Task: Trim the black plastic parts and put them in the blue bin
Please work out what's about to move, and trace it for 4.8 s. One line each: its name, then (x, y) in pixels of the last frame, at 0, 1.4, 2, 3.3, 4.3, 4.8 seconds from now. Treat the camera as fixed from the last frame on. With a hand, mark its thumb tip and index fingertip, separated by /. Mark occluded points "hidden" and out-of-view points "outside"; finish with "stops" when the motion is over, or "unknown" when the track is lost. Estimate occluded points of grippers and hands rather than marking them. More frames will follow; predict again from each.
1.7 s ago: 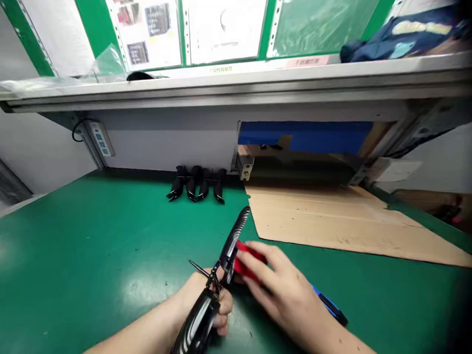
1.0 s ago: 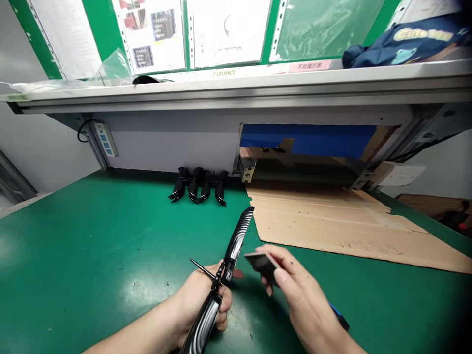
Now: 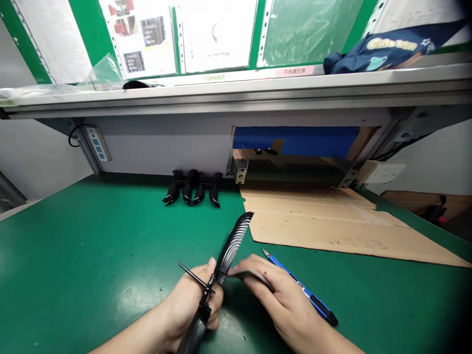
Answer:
red sanding pad: (251, 276) (240, 287) stops
black plastic molding sprue: (207, 288) hidden (232, 262) (233, 259) (177, 285) outside
pair of black plastic shells: hidden hidden (262, 306) (246, 281) hidden hidden
left hand: (216, 257)/(231, 269) (242, 346)/outside (225, 263)/(222, 278) (223, 261)/(217, 268) (209, 241)/(208, 251) (197, 235)/(199, 223)
right hand: (248, 275)/(231, 278) (270, 334)/(270, 330) (250, 267)/(248, 248) (243, 288)/(240, 262) unknown

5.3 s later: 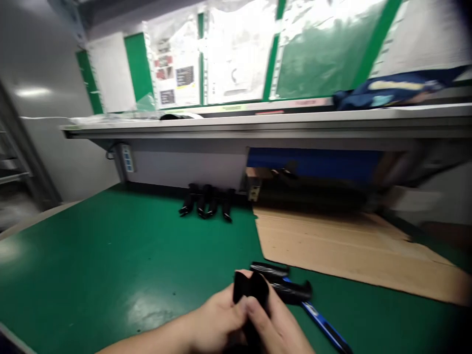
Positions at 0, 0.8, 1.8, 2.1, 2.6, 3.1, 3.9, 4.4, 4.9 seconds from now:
blue craft knife: (317, 317) (314, 297) (308, 286) (311, 291) (312, 296) (315, 295) (321, 293) (335, 304) (325, 308)
pair of black plastic shells: (251, 298) (239, 289) (239, 321) (240, 327) (238, 333) (239, 334) (238, 303) (238, 305) (241, 308)
left hand: (249, 301)/(265, 293) (233, 272)/(241, 259) (248, 298)/(248, 333) (255, 308)/(263, 340) (252, 315)/(255, 346) (253, 314)/(249, 345) (242, 279)/(241, 307) (245, 285)/(244, 310) (247, 290)/(250, 314)

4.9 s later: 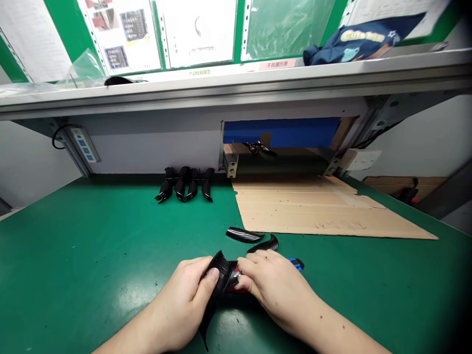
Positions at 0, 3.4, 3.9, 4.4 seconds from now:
curved black plastic shell: (265, 246) hidden hidden (315, 277)

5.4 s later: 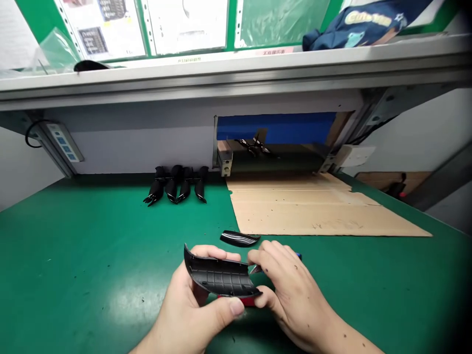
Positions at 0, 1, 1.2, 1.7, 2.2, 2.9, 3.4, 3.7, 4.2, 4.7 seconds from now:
blue craft knife: (296, 257) (315, 277) (312, 272) (312, 270) (271, 253) (256, 240) (301, 254) (307, 257) (257, 268) (257, 268)
curved black plastic shell: (220, 276) (225, 289) (225, 288) (225, 288) (212, 257) (203, 254) (185, 267) (184, 269) (190, 274) (190, 275)
curved black plastic shell: (240, 239) (240, 239) (240, 239) (240, 239) (241, 240) (218, 255) (220, 258) (219, 262) (224, 265) (223, 264)
left hand: (243, 299)/(224, 257) (243, 311)/(227, 273) (242, 310)/(229, 276) (243, 313)/(227, 277) (212, 255)/(214, 243) (226, 265)/(225, 258) (212, 266)/(212, 240) (213, 273)/(212, 244) stops
right hand: (257, 297)/(248, 267) (256, 315)/(262, 294) (253, 307)/(261, 297) (255, 309)/(260, 293) (260, 249)/(255, 242) (235, 255)/(233, 231) (251, 290)/(242, 259) (245, 288)/(251, 274) (266, 295)/(244, 269) (269, 294)/(271, 299)

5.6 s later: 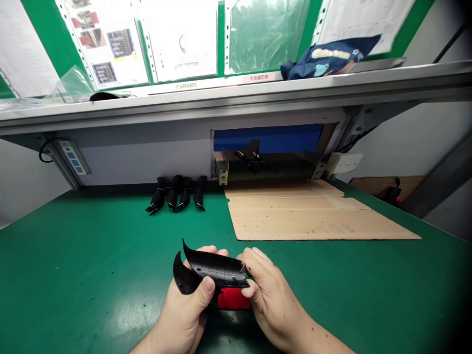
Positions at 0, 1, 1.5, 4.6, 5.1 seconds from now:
blue craft knife: (243, 268) (272, 282) (263, 280) hidden (272, 180)
curved black plastic shell: (186, 277) (188, 271) (208, 286) hidden hidden
curved black plastic shell: (215, 267) (214, 260) (226, 250) hidden hidden
black sprue with four shells: (249, 158) (249, 158) (249, 158) (249, 158) (260, 169)
left hand: (209, 272)/(209, 251) (211, 263)/(209, 245) (207, 256)/(219, 253) unknown
right hand: (253, 287)/(240, 282) (243, 286)/(241, 275) (236, 269)/(234, 274) unknown

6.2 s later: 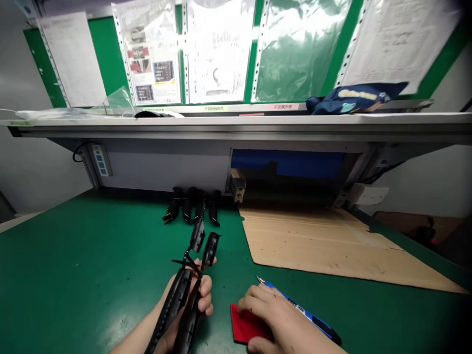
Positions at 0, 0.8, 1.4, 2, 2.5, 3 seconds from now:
red sanding pad: (248, 324) (240, 298) (264, 273) (261, 288) (265, 326) hidden
black sprue with four shells: (190, 272) (216, 300) (219, 305) (222, 309) (217, 307) (234, 345)
left hand: (199, 260)/(214, 258) (221, 297)/(215, 345) (227, 296)/(242, 311) (231, 299)/(239, 321) (229, 294)/(243, 295) outside
right hand: (255, 340)/(242, 317) (248, 311)/(234, 292) (270, 276)/(258, 267) (263, 286)/(251, 283) (258, 341)/(249, 337) (247, 345)/(245, 319)

